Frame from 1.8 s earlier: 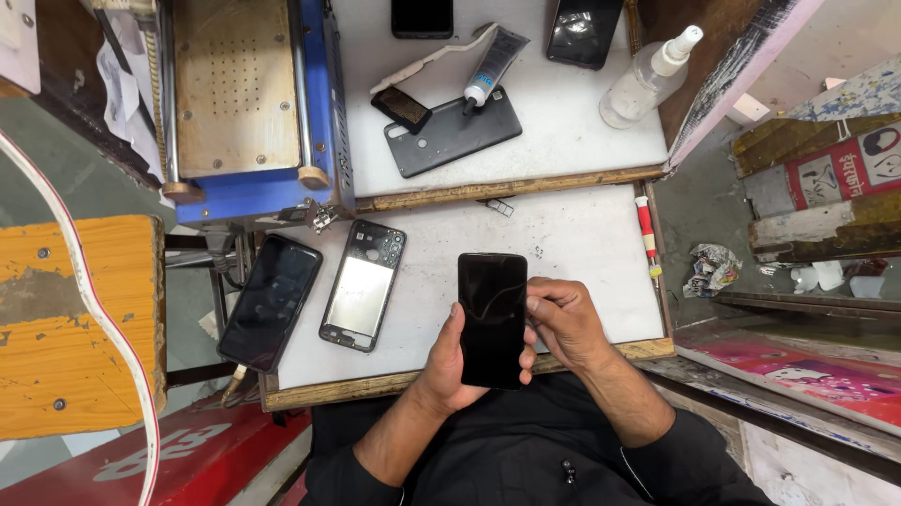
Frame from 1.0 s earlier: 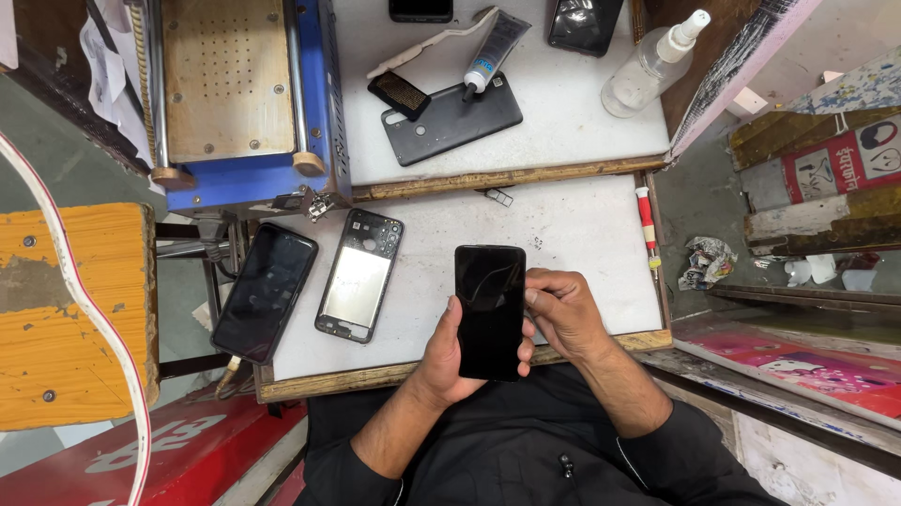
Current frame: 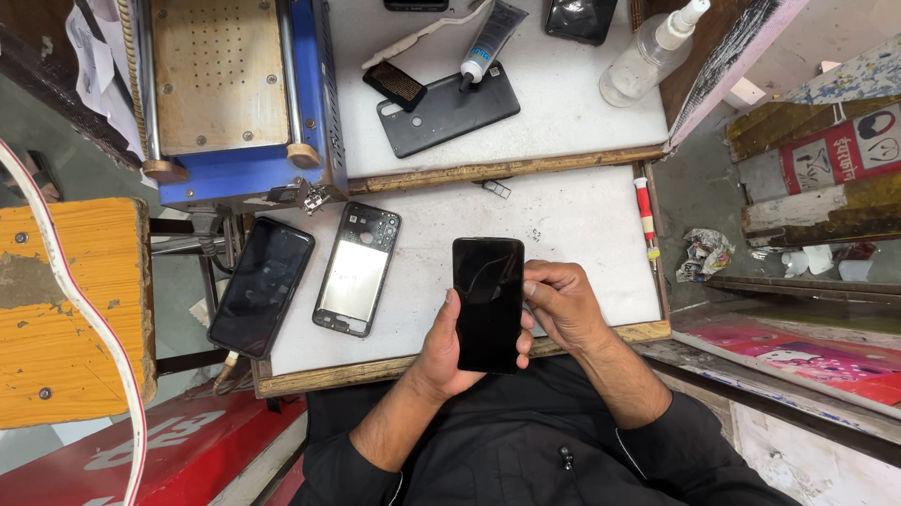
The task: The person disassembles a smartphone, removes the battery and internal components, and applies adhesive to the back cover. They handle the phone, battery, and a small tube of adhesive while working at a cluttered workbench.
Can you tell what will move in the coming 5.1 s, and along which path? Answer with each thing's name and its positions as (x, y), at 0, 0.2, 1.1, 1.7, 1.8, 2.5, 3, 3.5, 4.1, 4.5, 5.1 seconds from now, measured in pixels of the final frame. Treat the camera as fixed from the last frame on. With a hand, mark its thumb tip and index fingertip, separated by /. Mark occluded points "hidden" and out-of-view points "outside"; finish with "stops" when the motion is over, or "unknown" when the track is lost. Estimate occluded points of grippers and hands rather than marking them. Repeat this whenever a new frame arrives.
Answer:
black smartphone with exposed battery and board: (487, 304) (487, 303) (471, 264) (504, 277) (493, 276) (466, 293) stops
black phone midframe with silver plate: (356, 270) (356, 270) (356, 270) (356, 270) (356, 270) (356, 270) (356, 270) (360, 267) (357, 252) (364, 265) (364, 265)
left hand: (448, 286)/(520, 291) (447, 287)/(519, 290) (438, 275)/(492, 257) (478, 297)/(520, 280) (488, 314)/(485, 262) (431, 315)/(427, 284) (436, 327)/(430, 302) (377, 310)/(354, 284) (397, 298)/(392, 271) (481, 331)/(498, 304) (484, 329)/(492, 306)
right hand: (527, 286)/(512, 278) (527, 286)/(513, 278) (474, 302)/(464, 264) (524, 135)/(523, 145) (552, 135)/(543, 143) (546, 309)/(534, 294) (512, 329)/(502, 301) (520, 332)/(504, 305) (531, 305)/(524, 283) (536, 302)/(527, 280) (541, 299)/(531, 283)

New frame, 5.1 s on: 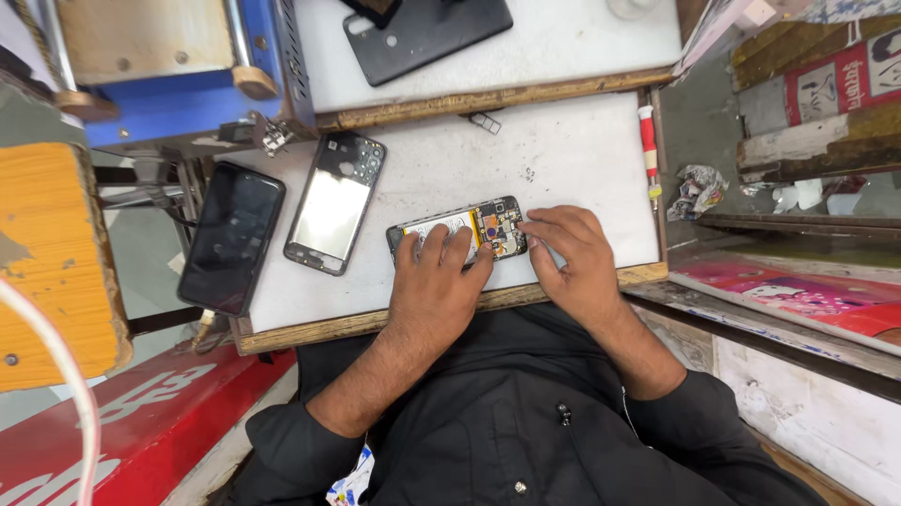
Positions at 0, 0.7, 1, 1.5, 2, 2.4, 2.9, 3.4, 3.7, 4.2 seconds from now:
left hand: (475, 275)/(482, 250) (491, 284)/(490, 255) (490, 290)/(493, 262) (474, 295)/(484, 271) (468, 292)/(475, 266) (458, 286)/(456, 261) (461, 280)/(461, 258) (460, 275)/(455, 255) (459, 277)/(455, 254) (473, 286)/(472, 253)
right hand: (535, 242)/(525, 224) (538, 252)/(529, 237) (543, 263)/(532, 248) (535, 265)/(527, 253) (527, 275)/(509, 262) (527, 275)/(501, 258) (506, 277)/(498, 254) stops

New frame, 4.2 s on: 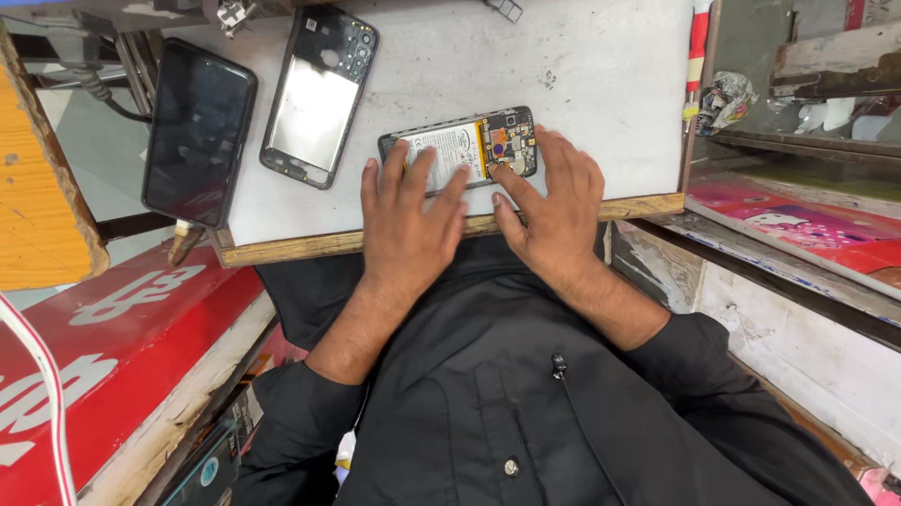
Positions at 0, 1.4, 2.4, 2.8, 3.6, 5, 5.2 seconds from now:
left hand: (463, 207)/(464, 168) (361, 169)/(358, 143) (346, 163)/(334, 135) (348, 167)/(312, 122) (350, 172)/(321, 134) (498, 189)/(493, 174) (496, 182)/(490, 169)
right hand: (500, 199)/(497, 165) (505, 200)/(501, 172) (504, 207)/(499, 171) (512, 204)/(510, 167) (499, 206)/(496, 168) (522, 198)/(519, 167) (523, 198)/(518, 166)

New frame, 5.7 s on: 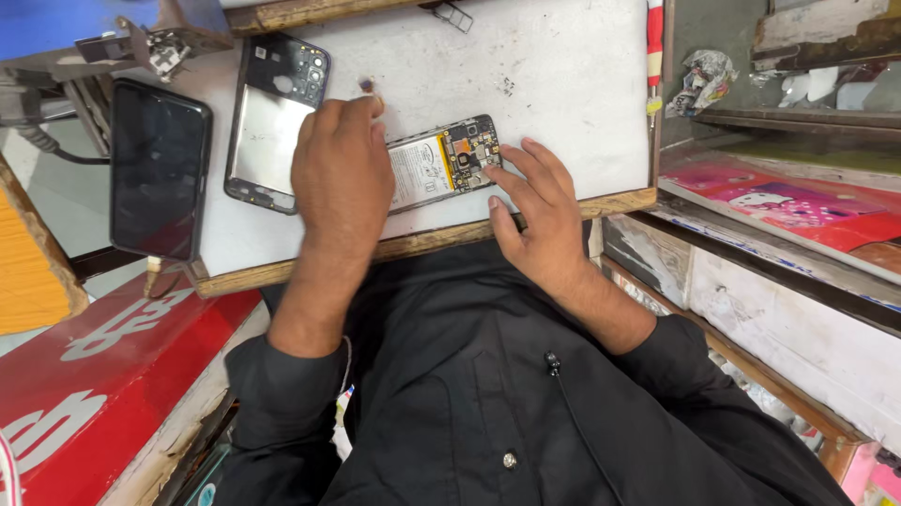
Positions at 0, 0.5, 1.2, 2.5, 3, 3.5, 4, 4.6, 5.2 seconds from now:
black smartphone with exposed battery and board: (427, 166) (436, 175) (429, 161) (461, 174) (460, 173) (458, 177) (459, 196) (455, 192) (445, 181)
small metal pry tool: hidden hidden hidden hidden hidden (323, 184) hidden hidden (380, 204)
left hand: (382, 130)/(378, 112) (428, 214)/(420, 144) (433, 195)/(423, 175) (159, 135)/(143, 108) (152, 59)/(129, 54) (319, 198)/(305, 178) (389, 215)/(389, 202) (382, 213)/(381, 198) (380, 212)/(376, 196)
right hand: (499, 202)/(491, 169) (494, 204)/(500, 155) (455, 170)/(440, 129) (469, 176)/(436, 147) (458, 193)/(444, 149) (438, 210)/(421, 144) (432, 217)/(421, 163) (430, 210)/(416, 160) (424, 196)/(408, 149)

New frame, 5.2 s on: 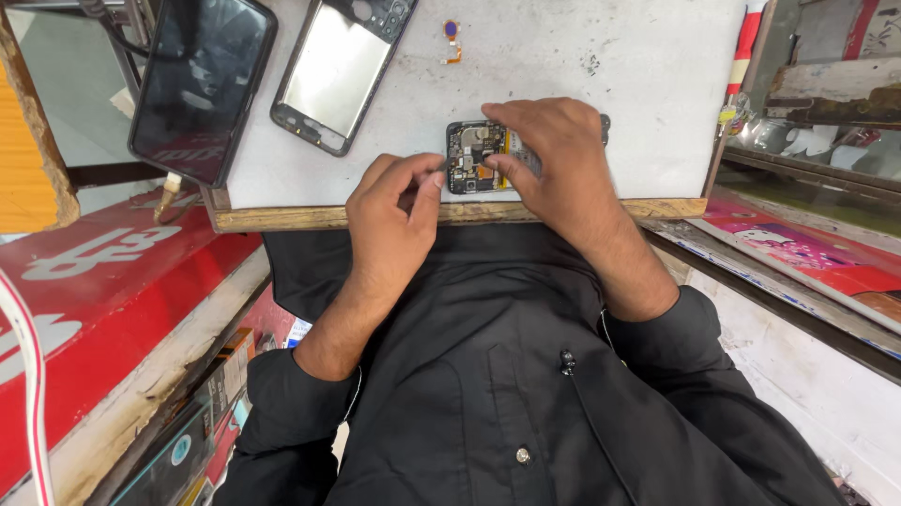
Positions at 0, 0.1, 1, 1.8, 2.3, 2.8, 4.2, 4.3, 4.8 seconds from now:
black smartphone with exposed battery and board: (518, 153) (522, 155) (509, 145) (509, 153) (502, 136) (509, 132) stops
small metal pry tool: (441, 166) (440, 162) hidden hidden (482, 130) (502, 102) (499, 109) (498, 109) hidden
left hand: (439, 174)/(438, 157) (438, 174)/(438, 152) (474, 166)/(475, 145) (488, 149)/(507, 126) (469, 144)/(467, 124) (489, 120)/(488, 100) (493, 116)/(487, 117) (492, 117)/(483, 121) (498, 124)/(493, 120)
right hand: (488, 166)/(488, 110) (490, 168)/(489, 110) (532, 136)/(533, 100) (512, 157)/(508, 119) (521, 130)/(529, 72) (523, 131)/(539, 61) (526, 127)/(535, 62) stops

